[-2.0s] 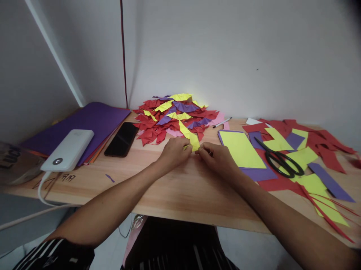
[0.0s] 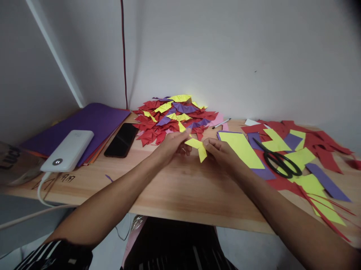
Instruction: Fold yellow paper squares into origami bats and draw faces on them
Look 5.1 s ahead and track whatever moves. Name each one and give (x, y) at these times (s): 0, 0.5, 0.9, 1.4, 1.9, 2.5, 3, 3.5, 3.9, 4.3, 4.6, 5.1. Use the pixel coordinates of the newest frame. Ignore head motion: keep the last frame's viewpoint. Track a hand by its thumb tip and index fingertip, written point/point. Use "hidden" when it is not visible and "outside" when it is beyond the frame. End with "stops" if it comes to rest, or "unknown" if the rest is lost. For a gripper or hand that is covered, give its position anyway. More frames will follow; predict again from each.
left hand: (192, 134)/(193, 145) (201, 149)/(200, 147) (200, 149)/(198, 146) (199, 151)/(195, 152) (197, 146)/(196, 153) (194, 141)/(196, 139) (200, 148)/(202, 144) (194, 143)/(194, 145) (196, 147)/(196, 147) (193, 148)/(198, 147) (193, 148)/(198, 146) (194, 146)/(195, 143)
right hand: (203, 142)/(207, 154) (200, 145)/(205, 160) (211, 136)/(204, 147) (202, 145)/(202, 145) (203, 146)/(203, 147) (204, 142)/(204, 149) (199, 147)/(201, 148) (202, 144)/(206, 147) (199, 148)/(200, 145) (201, 148)/(203, 149) (201, 148)/(203, 148) (201, 147)/(198, 146)

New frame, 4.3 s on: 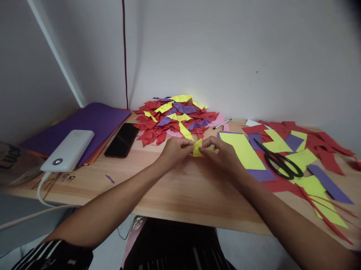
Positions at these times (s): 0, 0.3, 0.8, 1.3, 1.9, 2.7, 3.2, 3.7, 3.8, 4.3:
folded yellow origami paper: (198, 149) (198, 151) (198, 152) (198, 151) (197, 152) (197, 152) (196, 151) (196, 151) (196, 151) (197, 142)
left hand: (194, 148)/(199, 148) (194, 148)/(198, 147) (194, 146)/(196, 143) (193, 146)/(196, 142) (197, 144)/(194, 145) (195, 146)/(196, 148) (195, 147)/(196, 148) (194, 146)/(196, 147) (194, 145)/(195, 147) (192, 141)/(194, 145)

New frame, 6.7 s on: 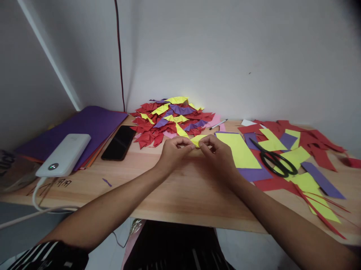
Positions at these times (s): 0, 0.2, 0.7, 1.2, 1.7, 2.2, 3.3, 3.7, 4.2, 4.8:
left hand: (195, 146)/(194, 147) (196, 146)/(193, 147) (195, 145)/(191, 146) (193, 145)/(190, 146) (197, 145)/(189, 146) (195, 147)/(188, 152) (190, 143)/(188, 149) (193, 145)/(192, 150) (197, 149)/(197, 153) (195, 148)/(195, 154)
right hand: (202, 144)/(201, 147) (202, 144)/(200, 146) (200, 144)/(199, 146) (196, 146)/(198, 148) (198, 146)/(199, 147) (194, 149)/(198, 154) (196, 149)/(197, 145) (197, 148)/(197, 148) (199, 147)/(200, 148) (196, 148)/(198, 148)

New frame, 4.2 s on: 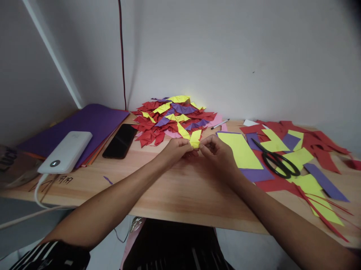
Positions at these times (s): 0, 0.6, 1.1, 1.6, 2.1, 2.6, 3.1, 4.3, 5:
left hand: (198, 148)/(198, 152) (197, 147)/(196, 153) (196, 147)/(194, 154) (197, 147)/(192, 155) (194, 148)/(190, 153) (195, 148)/(189, 155) (194, 147)/(189, 153) stops

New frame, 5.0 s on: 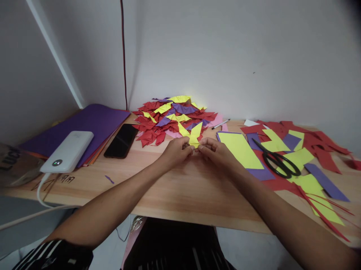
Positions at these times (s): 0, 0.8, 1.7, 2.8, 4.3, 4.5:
left hand: (194, 148)/(190, 151) (192, 147)/(191, 140) (191, 144)/(195, 143) (193, 147)/(196, 148) (197, 149)/(193, 150) (195, 151)/(192, 152)

